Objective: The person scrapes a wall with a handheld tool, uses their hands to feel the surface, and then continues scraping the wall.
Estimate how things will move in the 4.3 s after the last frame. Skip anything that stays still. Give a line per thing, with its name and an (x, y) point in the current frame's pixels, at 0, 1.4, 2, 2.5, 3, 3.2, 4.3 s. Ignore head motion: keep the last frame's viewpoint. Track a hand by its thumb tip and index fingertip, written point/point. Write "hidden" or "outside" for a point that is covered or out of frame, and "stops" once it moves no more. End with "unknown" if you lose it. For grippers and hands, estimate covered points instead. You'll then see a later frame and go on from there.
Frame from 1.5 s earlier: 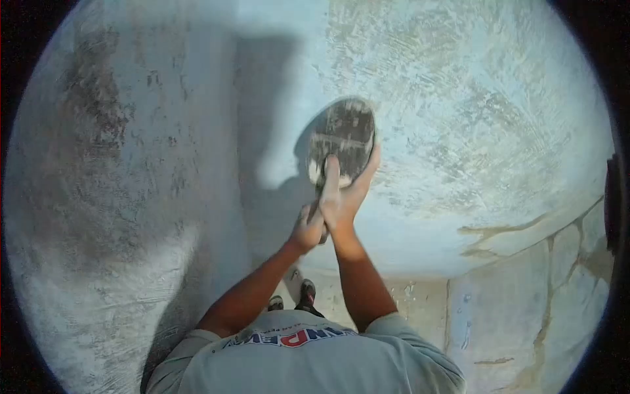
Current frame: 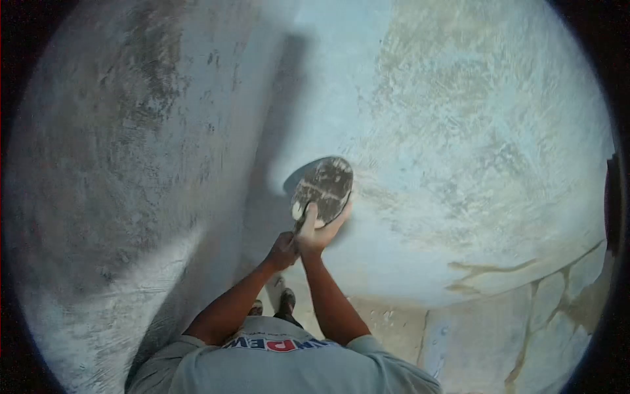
oval metal trowel: (323, 193) (328, 193) (344, 166) (356, 151) (354, 152) (332, 186) (345, 174)
left hand: (306, 237)/(304, 246) (312, 235)/(309, 249) (317, 226)/(314, 231) (320, 215)/(322, 221) (323, 209)/(320, 222) (308, 227)/(308, 241) (316, 224)/(313, 237)
right hand: (315, 204)/(353, 194) (321, 203)/(358, 193) (337, 182)/(377, 170) (345, 169)/(388, 158) (348, 170)/(390, 161) (330, 193)/(368, 183) (337, 188)/(376, 179)

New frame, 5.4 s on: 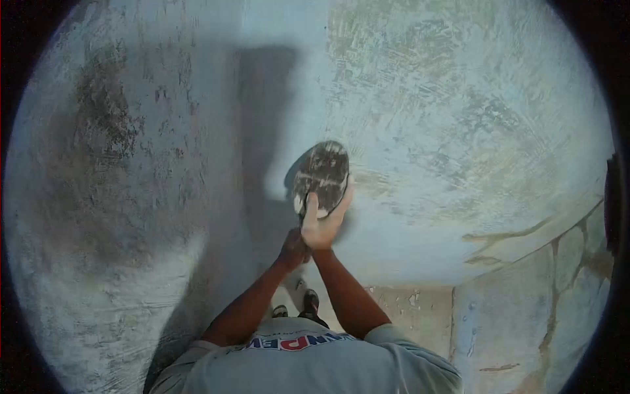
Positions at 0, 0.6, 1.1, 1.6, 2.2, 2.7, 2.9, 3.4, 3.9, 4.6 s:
oval metal trowel: (322, 181) (329, 172) (325, 180) (334, 190) (341, 165) (334, 177) (344, 149) (346, 190) (342, 190) (340, 193)
left hand: (308, 232)/(311, 241) (314, 228)/(316, 240) (310, 227)/(311, 247) (318, 235)/(317, 244) (323, 235)/(320, 235) (322, 230)/(323, 244) (331, 215)/(330, 228) (329, 237)/(338, 243) (330, 243)/(332, 232) (327, 247)/(328, 250)
right hand: (315, 197)/(351, 180) (321, 188)/(359, 169) (318, 193)/(357, 175) (328, 202)/(363, 186) (336, 181)/(376, 163) (330, 192)/(366, 173) (341, 167)/(381, 144) (333, 223)/(373, 202) (318, 219)/(364, 208) (320, 225)/(365, 208)

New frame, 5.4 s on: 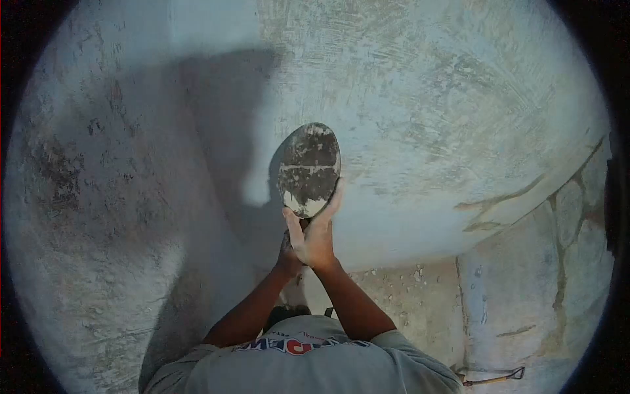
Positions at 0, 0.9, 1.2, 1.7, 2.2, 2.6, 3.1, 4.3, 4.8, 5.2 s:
oval metal trowel: (309, 169) (307, 183) (304, 183) (299, 182) (294, 176) (292, 172) (314, 186) (316, 151) (332, 164) (334, 161)
left hand: (310, 241)/(305, 224) (305, 232)/(307, 225) (304, 232)/(304, 221) (309, 242)/(302, 223) (306, 241)/(297, 218) (300, 230)/(301, 213) (313, 247)/(311, 236) (311, 222)/(312, 217) (320, 234)/(319, 229) (322, 231)/(321, 222)
right hand: (293, 211)/(342, 185) (289, 217)/(335, 194) (287, 219)/(334, 195) (282, 221)/(331, 194) (279, 222)/(326, 190) (276, 214)/(324, 185) (296, 223)/(340, 199) (294, 197)/(352, 168) (309, 208)/(357, 186) (310, 200)/(361, 179)

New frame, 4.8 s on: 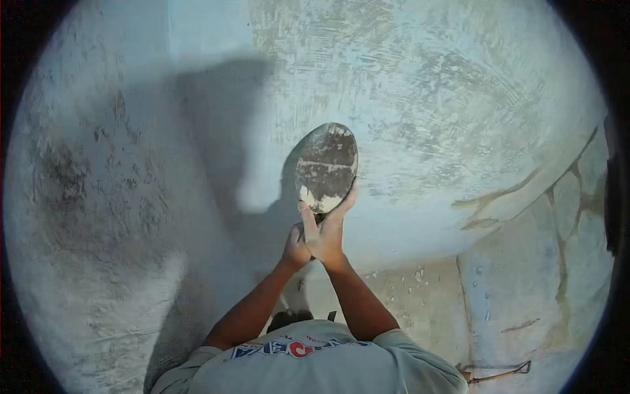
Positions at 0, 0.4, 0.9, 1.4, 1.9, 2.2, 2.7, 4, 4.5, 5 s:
oval metal trowel: (327, 166) (329, 163) (326, 183) (324, 184) (333, 161) (325, 182) (323, 181) (323, 189) stops
left hand: (318, 235)/(317, 230) (320, 231)/(319, 223) (321, 239)/(319, 235) (323, 241)/(323, 231) (323, 226)/(324, 220) (323, 236)/(320, 224) (322, 234)/(318, 221) (322, 238)/(321, 234) (322, 236)/(322, 233) (319, 243)/(314, 236)
right hand: (306, 208)/(352, 186) (307, 201)/(355, 179) (307, 218)/(350, 197) (306, 219)/(351, 198) (313, 199)/(364, 178) (308, 215)/(355, 195) (307, 215)/(352, 193) (306, 222)/(348, 201) stops

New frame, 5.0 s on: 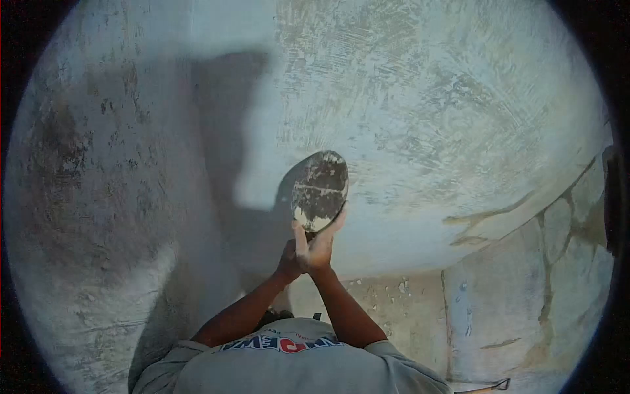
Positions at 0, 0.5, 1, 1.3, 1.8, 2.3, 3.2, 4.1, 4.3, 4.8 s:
oval metal trowel: (320, 190) (319, 187) (321, 182) (335, 165) (334, 171) (333, 182) (341, 174) (333, 195) (337, 188) (335, 196)
left hand: (312, 247)/(308, 239) (317, 240)/(315, 232) (320, 235)/(316, 223) (321, 230)/(320, 231) (325, 233)/(325, 222) (323, 236)/(323, 235) (328, 237)/(325, 234) (328, 251)/(325, 242) (327, 247)/(325, 238) (329, 259)/(324, 244)
right hand: (300, 222)/(345, 205) (299, 221)/(349, 201) (302, 218)/(349, 197) (311, 204)/(361, 187) (313, 208)/(364, 190) (311, 216)/(360, 200) (319, 209)/(369, 194) (314, 220)/(359, 203) (314, 217)/(362, 200) (314, 222)/(362, 206)

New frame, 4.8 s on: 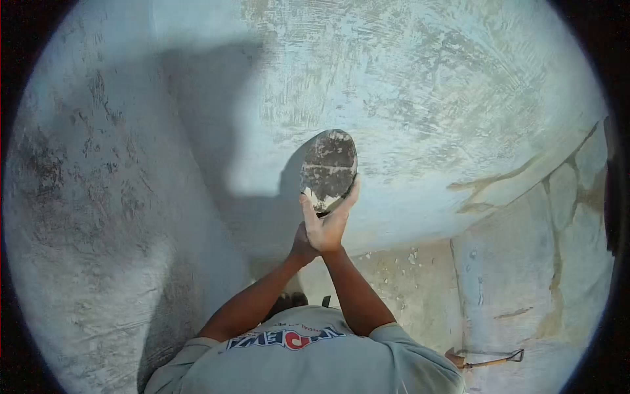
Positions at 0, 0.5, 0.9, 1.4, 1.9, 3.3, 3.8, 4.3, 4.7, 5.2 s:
oval metal trowel: (329, 169) (337, 146) (330, 170) (338, 135) (338, 146) (328, 165) (328, 164) (335, 137) (328, 149) (335, 126)
left hand: (330, 236)/(323, 221) (329, 210)/(331, 204) (330, 232)/(328, 227) (330, 204)/(332, 203) (328, 207)/(333, 204) (322, 211)/(327, 210) (323, 214)/(328, 214) (321, 201)/(324, 205) (321, 204)/(325, 208) (323, 194)/(327, 197)
right hand: (308, 199)/(357, 178) (325, 173)/(366, 155) (316, 195)/(358, 175) (326, 164)/(369, 146) (325, 174)/(368, 158) (318, 183)/(357, 166) (316, 186)/(358, 169) (319, 166)/(368, 149) (315, 175)/(360, 156) (319, 156)/(370, 138)

